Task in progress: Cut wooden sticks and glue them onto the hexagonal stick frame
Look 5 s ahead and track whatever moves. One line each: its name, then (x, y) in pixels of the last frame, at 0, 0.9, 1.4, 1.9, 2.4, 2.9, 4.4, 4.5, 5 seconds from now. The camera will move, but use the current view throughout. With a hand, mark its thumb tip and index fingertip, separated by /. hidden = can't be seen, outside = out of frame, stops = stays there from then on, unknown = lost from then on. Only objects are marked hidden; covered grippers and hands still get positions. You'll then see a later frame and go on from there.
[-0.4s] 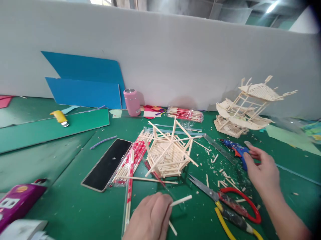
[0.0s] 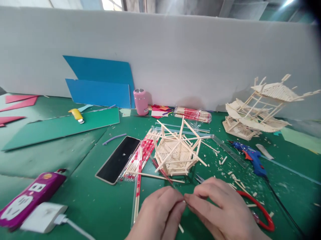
short wooden stick: (185, 199) (173, 162) (174, 162) (174, 161) (184, 160) (190, 159) (187, 159) (184, 160) (171, 161)
left hand: (181, 202)/(187, 214) (162, 167)/(166, 161) (162, 166)/(167, 162) (162, 166)/(167, 162) (171, 162)/(176, 161) (181, 160)/(184, 163) (179, 157)/(182, 163) (177, 159)/(179, 157) (166, 165)/(166, 163)
right hand: (193, 201)/(186, 201) (191, 161)/(185, 163) (191, 161)/(183, 162) (192, 160)/(183, 163) (196, 162)/(189, 150) (205, 165)/(202, 157) (198, 162)/(191, 157) (195, 161)/(188, 157) (185, 161)/(179, 160)

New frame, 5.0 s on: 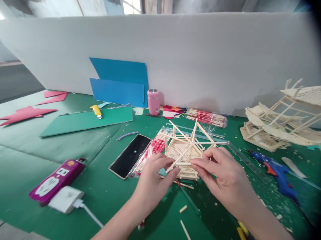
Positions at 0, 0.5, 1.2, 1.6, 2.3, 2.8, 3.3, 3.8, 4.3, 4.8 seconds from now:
short wooden stick: (183, 164) (182, 164) (183, 164) (183, 164) (205, 164) (208, 163) (207, 163) (206, 162) (201, 165) (193, 164)
left hand: (177, 167)/(177, 165) (177, 166)/(179, 168) (177, 166)/(179, 170) (177, 165)/(179, 168) (194, 167)/(198, 162) (204, 165)/(201, 170) (204, 164)/(197, 174) (205, 164)/(198, 175) (197, 170)/(198, 152) (180, 165)/(187, 165)
right hand: (198, 166)/(191, 164) (196, 165)/(190, 166) (197, 164)/(191, 168) (196, 165)/(191, 169) (228, 161)/(220, 163) (218, 160)/(212, 169) (213, 161)/(211, 169) (209, 160)/(209, 168) (211, 162)/(207, 166) (206, 162)/(205, 169)

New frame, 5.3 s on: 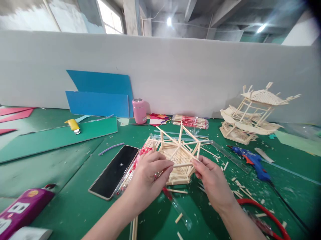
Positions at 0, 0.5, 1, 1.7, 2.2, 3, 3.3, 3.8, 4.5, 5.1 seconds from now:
left hand: (170, 167)/(177, 169) (170, 167)/(176, 169) (169, 173)/(167, 155) (170, 176)/(168, 162) (162, 181)/(158, 185) (170, 169)/(174, 172) (171, 169)/(177, 172) (171, 170)/(177, 171) (171, 168)/(178, 169) (156, 170)/(158, 159)
right hand: (192, 159)/(193, 168) (192, 159)/(192, 168) (210, 158)/(204, 155) (188, 174)/(180, 180) unknown

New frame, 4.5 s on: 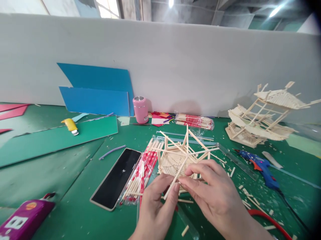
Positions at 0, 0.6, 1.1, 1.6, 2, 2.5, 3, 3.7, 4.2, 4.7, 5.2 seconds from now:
hexagonal stick frame: (182, 161) (183, 165) (183, 165) (184, 165) (185, 165) (182, 170) (182, 176) stops
short wooden stick: hidden (192, 180) (192, 180) (193, 176) (193, 176) (203, 181) (212, 195) stops
long wooden stick: (183, 201) (183, 201) (183, 201) (171, 209) (165, 231) (147, 219) stops
empty clear and red plastic wrapper: (179, 212) (179, 212) (179, 212) (165, 227) (161, 232) (152, 196) (152, 196) (152, 196) (152, 196) hidden hidden
left hand: (181, 186)/(188, 186) (164, 189)/(165, 173) (156, 176)/(160, 175) (160, 207)/(166, 211) (150, 194)/(159, 182) (164, 181)/(169, 181) (182, 206)/(186, 218) (184, 207)/(187, 218) stops
right hand: (187, 180)/(178, 181) (235, 178)/(236, 160) (212, 194)/(212, 180) (201, 185)/(202, 173) (200, 183)/(200, 182) (202, 176)/(197, 178) (195, 164)/(192, 156) (206, 151)/(207, 150) (208, 150)/(209, 152) stops

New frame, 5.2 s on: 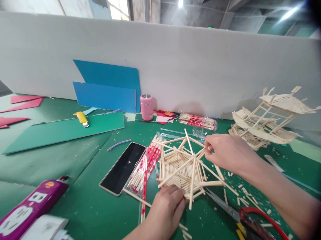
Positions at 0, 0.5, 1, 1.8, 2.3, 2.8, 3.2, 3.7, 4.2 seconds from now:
long wooden stick: (149, 205) (149, 205) (149, 205) (149, 205) (149, 205) (149, 205) (149, 205) (149, 205) (162, 225)
left hand: (185, 197)/(186, 209) (184, 198)/(186, 210) (184, 197)/(186, 209) (185, 199)/(188, 208) (185, 198)/(187, 208) (184, 198)/(187, 208) (184, 198)/(187, 206) (180, 204)/(181, 194) (168, 210)/(171, 209)
right hand: (211, 147)/(210, 150) (211, 148)/(210, 151) (212, 145)/(208, 149) (210, 148)/(210, 151) (210, 149)/(209, 152) (210, 145)/(208, 149) (221, 141)/(219, 145) (232, 161)/(236, 164) (254, 180)/(251, 173)

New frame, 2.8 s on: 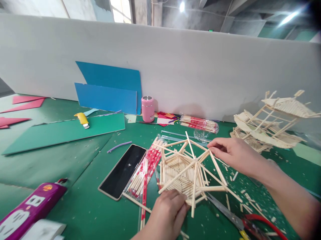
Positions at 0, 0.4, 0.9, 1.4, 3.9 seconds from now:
long wooden stick: (149, 211) (149, 211) (149, 211) outside hidden
left hand: (186, 203)/(188, 214) (185, 203)/(189, 213) (181, 210)/(182, 199) (169, 216)/(172, 215) unknown
right hand: (212, 149)/(210, 153) (224, 145)/(221, 148) (235, 166)/(239, 169) (258, 186)/(255, 179) unknown

